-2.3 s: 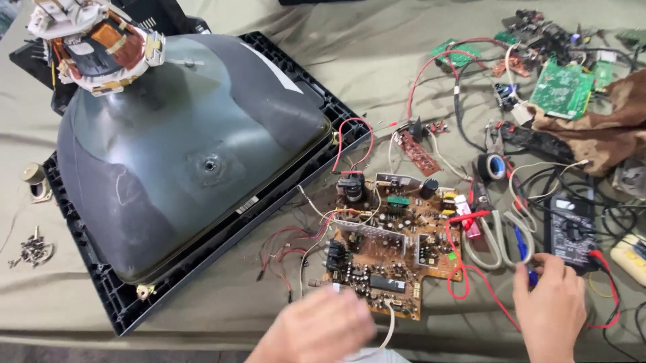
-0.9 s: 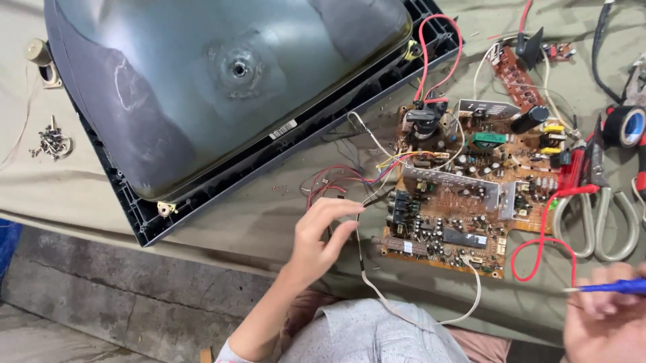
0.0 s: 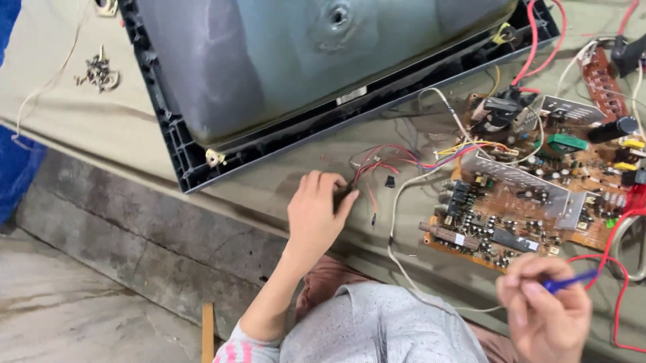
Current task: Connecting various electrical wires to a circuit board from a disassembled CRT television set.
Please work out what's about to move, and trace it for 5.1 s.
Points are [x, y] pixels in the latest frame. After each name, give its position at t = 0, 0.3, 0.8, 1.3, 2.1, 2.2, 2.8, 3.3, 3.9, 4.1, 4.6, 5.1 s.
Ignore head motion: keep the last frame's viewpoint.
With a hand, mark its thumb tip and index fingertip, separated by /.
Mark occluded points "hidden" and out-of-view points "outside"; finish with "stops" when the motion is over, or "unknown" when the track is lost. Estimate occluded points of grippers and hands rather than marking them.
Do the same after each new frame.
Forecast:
blue tester screwdriver: [567, 282] [525, 307] outside outside [491, 289] [491, 283] [521, 304] [554, 333] [583, 348] [564, 355] [549, 355] [547, 352]
thin red and orange wire pair: [378, 161] [385, 206] [458, 258] [485, 260] [449, 196] [444, 196] [457, 208] [472, 198] [471, 221] [473, 222] [472, 222] [469, 219]
left hand: [349, 191]/[340, 187] [387, 246]/[389, 252] [497, 305]/[514, 308] [511, 298]/[516, 301] [477, 238]/[479, 240] [474, 236]/[477, 239] [462, 232]/[466, 236] [449, 221]/[447, 231] [489, 284]/[480, 273] [494, 286]/[485, 274] [507, 290]/[497, 278] [501, 283]/[491, 276]
right hand: [527, 291]/[532, 275] [484, 284]/[469, 269] [522, 312]/[526, 316] [533, 310]/[539, 316] [485, 260]/[484, 264] [478, 260]/[481, 263] [480, 273]/[491, 293] [518, 327]/[502, 327] [532, 305]/[511, 305] [506, 308]/[517, 286] [508, 297]/[518, 299] [507, 298]/[518, 301]

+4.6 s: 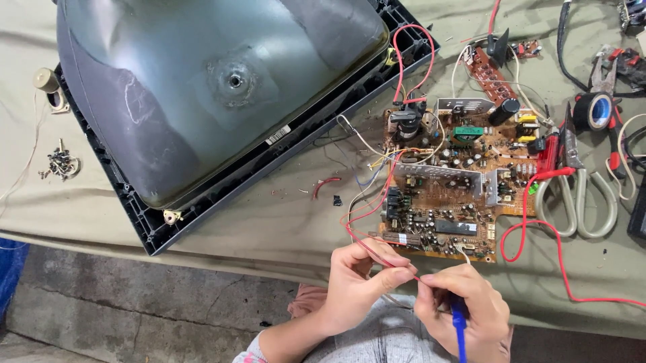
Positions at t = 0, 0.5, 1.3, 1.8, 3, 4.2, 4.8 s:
blue tester screwdriver: [459, 323] [458, 320] [483, 296] [453, 302] [464, 282] [464, 294] [458, 296]
thin red and orange wire pair: [351, 224] [350, 221] [356, 227] [344, 218] [347, 218] [340, 212] [339, 213]
left hand: [411, 274]/[403, 266] [407, 269]/[398, 265] [423, 282]/[424, 264] [402, 257]/[403, 255] [408, 258]/[391, 283] [393, 259]/[384, 293] [398, 262]/[384, 293]
right hand: [422, 280]/[427, 280] [422, 281]/[429, 281] [438, 261]/[437, 259] [415, 269]/[425, 267] [424, 281]/[420, 283] [415, 279]/[415, 279] [413, 284]/[419, 287]

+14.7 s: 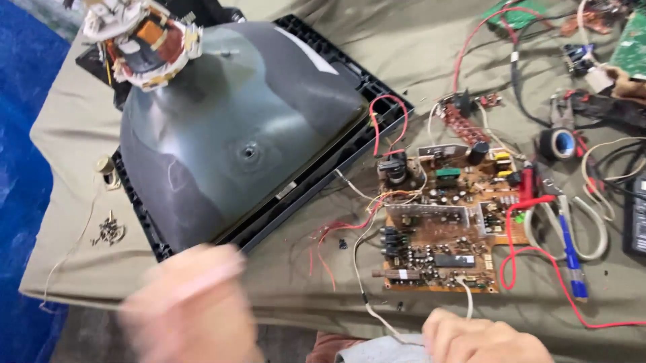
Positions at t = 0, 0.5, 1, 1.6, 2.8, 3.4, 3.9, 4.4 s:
thin red and orange wire pair: [331, 232] [331, 232] [331, 232] [331, 232] [363, 260] [369, 267] [381, 258] [386, 250]
thin white wire: [352, 187] [352, 187] [352, 187] [352, 187] [352, 187] [417, 199] [425, 214] [416, 212]
left hand: [232, 331]/[258, 312] [366, 261]/[378, 260] [377, 277]/[377, 263] [310, 275]/[320, 272] [326, 284]/[334, 289] [319, 255]/[329, 257] [353, 268]/[361, 281] [348, 236]/[351, 223]

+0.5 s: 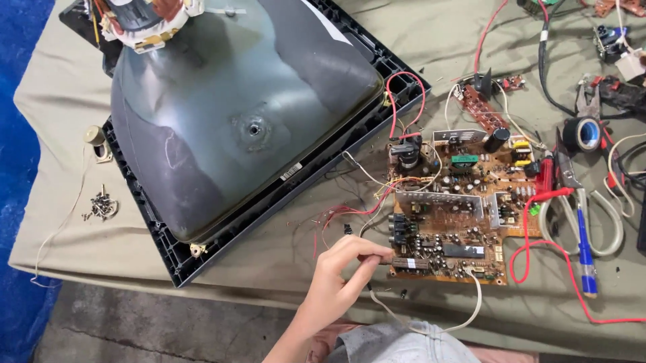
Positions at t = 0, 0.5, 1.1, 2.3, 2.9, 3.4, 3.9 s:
thin red and orange wire pair: [338, 213] [338, 213] [338, 213] [370, 252] [376, 260] [394, 254] [396, 244]
thin white wire: [360, 168] [360, 168] [360, 168] [360, 168] [429, 189] [436, 206] [428, 203]
left hand: [376, 256]/[389, 256] [383, 270]/[384, 256] [313, 266]/[324, 264] [331, 278]/[340, 283] [324, 247]/[335, 249] [365, 266]/[373, 280] [358, 229]/[361, 215]

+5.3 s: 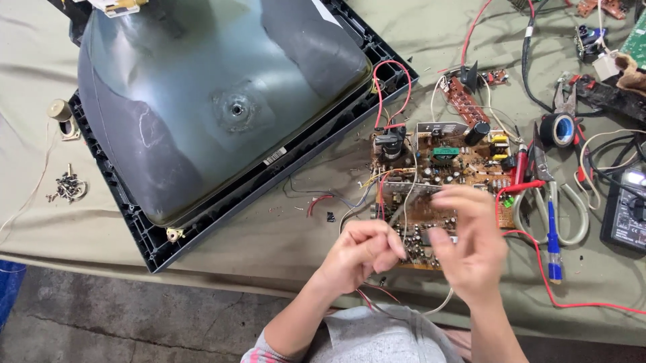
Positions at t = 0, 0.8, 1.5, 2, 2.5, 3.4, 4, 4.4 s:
thin white wire: [408, 202] [401, 209] [379, 197] stops
left hand: [379, 235]/[394, 245] [371, 259]/[400, 261] [377, 258]/[387, 243] [396, 263]/[399, 260] [398, 268]/[400, 261] [398, 272]/[398, 271] [393, 259]/[392, 266] [393, 268]/[394, 265]
right hand: [431, 232]/[427, 217] [455, 240]/[455, 242] [413, 254]/[413, 259] [415, 261]/[419, 265] [422, 260]/[426, 266] [418, 274]/[415, 276] [427, 258]/[422, 255] [413, 267]/[412, 262]

